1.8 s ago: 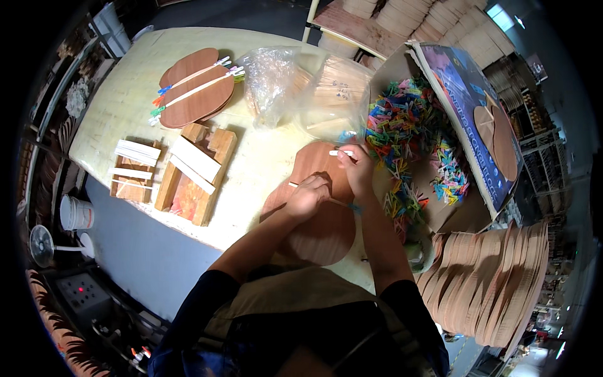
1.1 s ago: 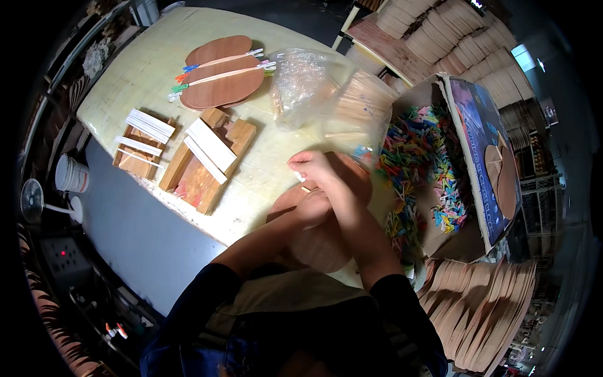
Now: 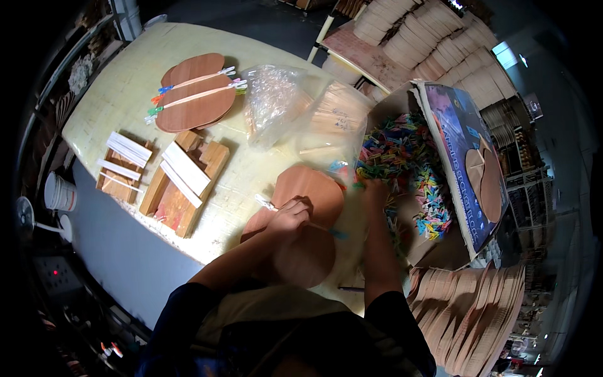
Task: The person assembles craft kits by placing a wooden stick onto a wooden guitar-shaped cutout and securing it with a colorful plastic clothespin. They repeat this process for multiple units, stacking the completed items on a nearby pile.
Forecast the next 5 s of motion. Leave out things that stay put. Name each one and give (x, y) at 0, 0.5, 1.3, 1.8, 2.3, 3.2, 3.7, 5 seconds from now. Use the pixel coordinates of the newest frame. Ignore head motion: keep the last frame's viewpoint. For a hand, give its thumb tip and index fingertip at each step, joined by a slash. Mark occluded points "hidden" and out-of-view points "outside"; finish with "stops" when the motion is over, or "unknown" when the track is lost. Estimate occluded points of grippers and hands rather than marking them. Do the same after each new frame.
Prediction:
thin wooden stick: (122, 182) (122, 182) (129, 177) (198, 177) (292, 245) stops
red-orange clothespin: hidden hidden hidden (356, 234) (341, 260) stops
left hand: (306, 223)/(307, 221) (305, 222)/(306, 222) (124, 179)/(127, 183) (187, 186)/(187, 183) (287, 244)/(288, 243) (289, 245)/(288, 244) (289, 245)/(290, 244) (245, 246)/(239, 239)
right hand: (355, 184)/(362, 178) (342, 197)/(344, 184) (354, 244)/(362, 232) (346, 249)/(348, 241) (349, 261)/(342, 258) (354, 238)/(349, 239) (346, 221)/(357, 222) (350, 209)/(345, 206)

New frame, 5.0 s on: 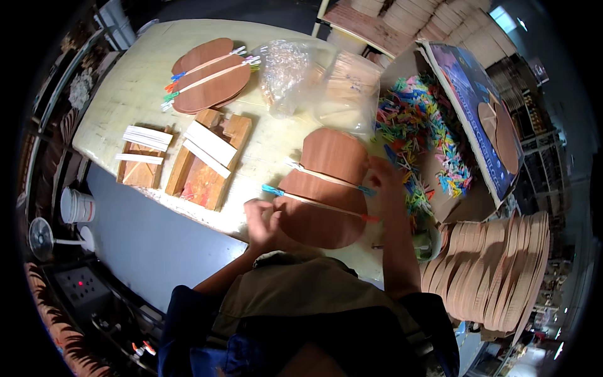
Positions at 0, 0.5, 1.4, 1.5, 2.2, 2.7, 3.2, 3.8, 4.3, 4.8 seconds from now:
guitar-shaped wooden cutout: (325, 189) (242, 94) (206, 74) stops
guitar-shaped wooden cutout: hidden hidden (525, 282) (523, 286) (352, 200) (322, 187) stops
thin wooden stick: (329, 178) (237, 77) (200, 63) stops
thin wooden stick: (322, 205) (242, 102) (205, 76) stops
thin wooden stick: hidden hidden hidden hidden hidden hidden (206, 162) (328, 179) stops
white clothespin: (294, 164) (195, 88) hidden hidden (170, 77) stops
light blue clothespin: (367, 190) (283, 63) (231, 47) stops
red-orange clothespin: (370, 218) (302, 88) (245, 57) stops
light blue clothespin: (273, 190) (185, 122) (166, 98) stops
dark blue clothespin: hidden (359, 164) (359, 164) (359, 164) (362, 166) (363, 168) (379, 194) (368, 189) stops
left hand: (277, 213)/(271, 205) (211, 145)/(208, 136) (434, 238)/(462, 230) (470, 285)/(497, 280) (304, 192)/(307, 181) (265, 181)/(257, 172) (195, 160)/(198, 161) (324, 178)/(325, 179) stops
right hand: (376, 164)/(370, 162) (421, 225)/(418, 216) (526, 321)/(529, 336) (522, 316)/(514, 327) (378, 239)/(379, 234) (361, 170)/(362, 162) (381, 200)/(383, 193) (373, 193)/(371, 190) (368, 187)/(367, 182) (340, 140)/(344, 129)

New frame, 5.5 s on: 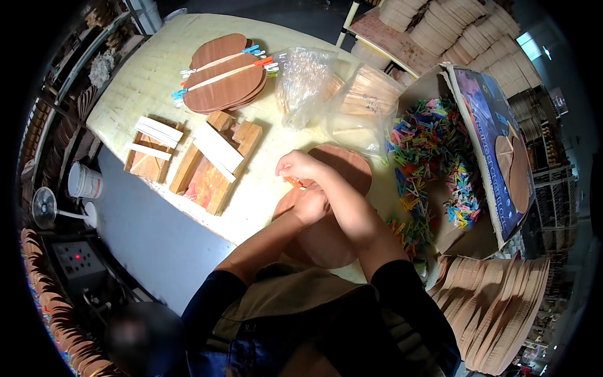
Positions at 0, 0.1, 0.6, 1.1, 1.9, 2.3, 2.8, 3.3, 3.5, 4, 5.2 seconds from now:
guitar-shaped wooden cutout: (325, 205) (325, 205) (325, 205) (325, 205) (325, 205) (325, 205) (325, 205) (325, 205) (325, 205) (325, 205) (302, 165)
thin wooden stick: (303, 188) (305, 187) (336, 197) (335, 196) (335, 196) (335, 196) (335, 196) (335, 196) (335, 196) (335, 196) (305, 147)
thin wooden stick: hidden hidden hidden (147, 156) (279, 177) (328, 226) (326, 226) (325, 224) (322, 226) (288, 208) (300, 185)
dark blue clothespin: (369, 212) (369, 212) (369, 212) (369, 212) (369, 212) (369, 212) (369, 212) (369, 212) (369, 212) (369, 212) (357, 157)
orange clothespin: (292, 181) (295, 181) (299, 178) (299, 178) (299, 178) (299, 178) (299, 178) (299, 178) (299, 178) (299, 178) (254, 137)
teal clothespin: hidden hidden hidden hidden (376, 227) (372, 243) (368, 241) (368, 241) (368, 241) hidden (367, 195)
green clothespin: hidden hidden hidden hidden hidden (381, 225) (381, 225) (360, 188) (357, 188) (279, 201) (237, 173)
left hand: (332, 202)/(334, 194) (333, 202)/(335, 196) (337, 198)/(342, 196) (149, 158)/(145, 160) (253, 184)/(252, 184) (315, 220)/(316, 220) (315, 221)/(316, 220) (314, 219)/(315, 220) (316, 221)/(316, 222) (316, 221)/(323, 214) (258, 213)/(260, 201)
right hand: (281, 176)/(279, 176) (284, 175)/(281, 173) (388, 202)/(400, 193) (376, 231)/(383, 219) (373, 230)/(377, 227) (379, 245)/(378, 243) (386, 241)/(387, 237) (359, 188)/(361, 181) (353, 189)/(354, 181) (264, 193)/(265, 192) (423, 246)/(420, 236)

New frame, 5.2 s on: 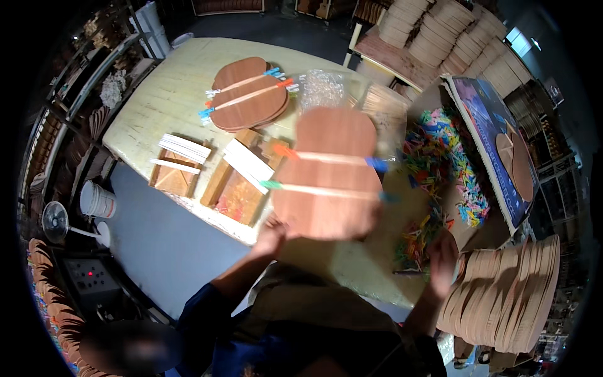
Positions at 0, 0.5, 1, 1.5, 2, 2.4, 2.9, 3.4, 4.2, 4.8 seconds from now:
guitar-shaped wooden cutout: (330, 174) (243, 94) stops
guitar-shaped wooden cutout: hidden hidden (535, 296) (558, 303) (367, 216) (354, 214) stops
thin wooden stick: (332, 158) (235, 83) stops
thin wooden stick: (330, 192) (238, 96) stops
thin wooden stick: hidden hidden hidden hidden hidden hidden (240, 177) (355, 204) (356, 203) (362, 204)
dark blue clothespin: (377, 164) (269, 73) stops
orange clothespin: (285, 152) (207, 91) stops
teal clothespin: (388, 198) (279, 85) stops
green clothespin: (270, 185) (198, 110) stops
left hand: (290, 222)/(291, 211) (214, 115)/(213, 121) (476, 282)/(500, 277) (515, 318)/(543, 291) (325, 210)/(325, 195) (310, 215)/(302, 199) (234, 172)/(232, 174) (354, 204)/(355, 203) (362, 206)/(363, 207) (367, 207)/(367, 207)
right hand: (442, 239)/(438, 231) (479, 302)/(480, 293) (536, 329)/(532, 332) unknown

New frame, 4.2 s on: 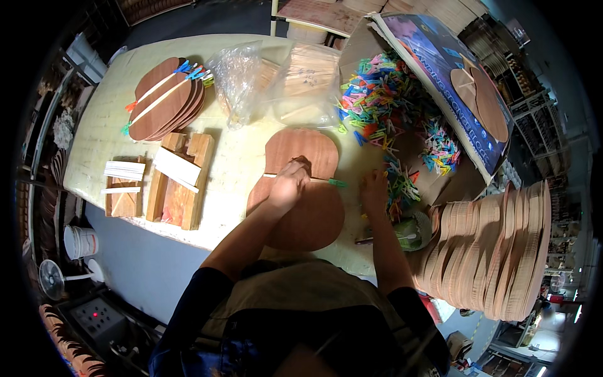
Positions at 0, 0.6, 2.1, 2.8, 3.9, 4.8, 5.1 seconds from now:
thin wooden stick: hidden hidden hidden (120, 205) (302, 213) (293, 213) (287, 212)
yellow clothespin: hidden (304, 147) (259, 172) stops
yellow clothespin: hidden hidden hidden hidden hidden (347, 156) (270, 161)
left hand: (304, 179)/(305, 180) (308, 179)/(308, 179) (306, 181)/(311, 174) (123, 191)/(123, 192) (290, 207)/(290, 207) stops
right hand: (365, 181)/(368, 174) (315, 144)/(313, 139) (369, 173)/(376, 167) (361, 198)/(362, 189) (363, 215)/(359, 214) (346, 163)/(352, 151) (274, 168)/(271, 162)

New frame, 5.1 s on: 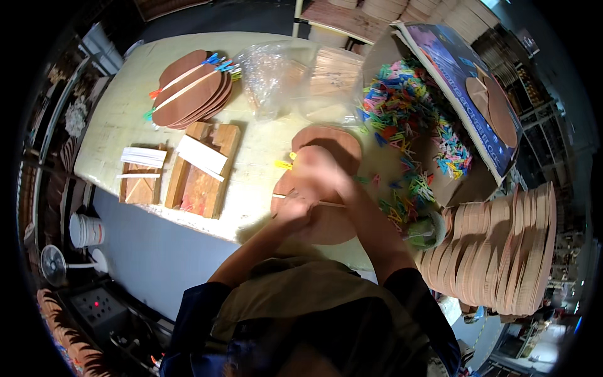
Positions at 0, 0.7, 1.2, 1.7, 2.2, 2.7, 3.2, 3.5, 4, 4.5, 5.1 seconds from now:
guitar-shaped wooden cutout: (320, 185) (320, 185) (320, 185) (320, 185) (317, 185) (207, 99) (195, 81) (191, 84) stops
guitar-shaped wooden cutout: hidden hidden hidden hidden hidden hidden hidden (545, 240) (543, 241) (560, 260) (525, 200)
thin wooden stick: (323, 174) (323, 174) (323, 174) (323, 174) (319, 174) (203, 79) (190, 67) stops
thin wooden stick: (316, 202) (273, 198) (274, 198) (273, 199) (310, 204) (208, 102) (193, 80) stops
green clothespin: (362, 180) (362, 180) (362, 180) (362, 180) (357, 178) (243, 63) (224, 52) (222, 53) stops
yellow clothespin: (284, 165) (284, 165) (284, 165) (284, 165) (282, 166) (164, 97) (163, 84) (162, 85) (158, 91) stops
white clothespin: (371, 209) (371, 209) (371, 209) (371, 209) (364, 208) (261, 80) (236, 58) stops
yellow clothespin: (293, 156) (243, 180) (249, 177) (260, 198) (257, 197) (154, 128) (155, 103) (154, 106) (150, 114) stops
left hand: (312, 204)/(312, 203) (315, 203)/(323, 195) (313, 203)/(321, 196) (317, 199)/(323, 190) (277, 219)/(269, 217) (187, 148)/(183, 138) (175, 106)/(165, 114) (382, 163)/(395, 144) (501, 287)/(534, 277) (514, 290)/(543, 256) (507, 189)/(511, 187)
right hand: (296, 163)/(294, 158) (259, 181)/(251, 172) (260, 182)/(260, 175) (260, 196)/(259, 196) (352, 147)/(350, 143) (427, 213)/(425, 204) (492, 292)/(497, 285) (557, 297)/(565, 305) (552, 285)/(550, 277) (565, 317)/(564, 311) (559, 310)/(563, 301)

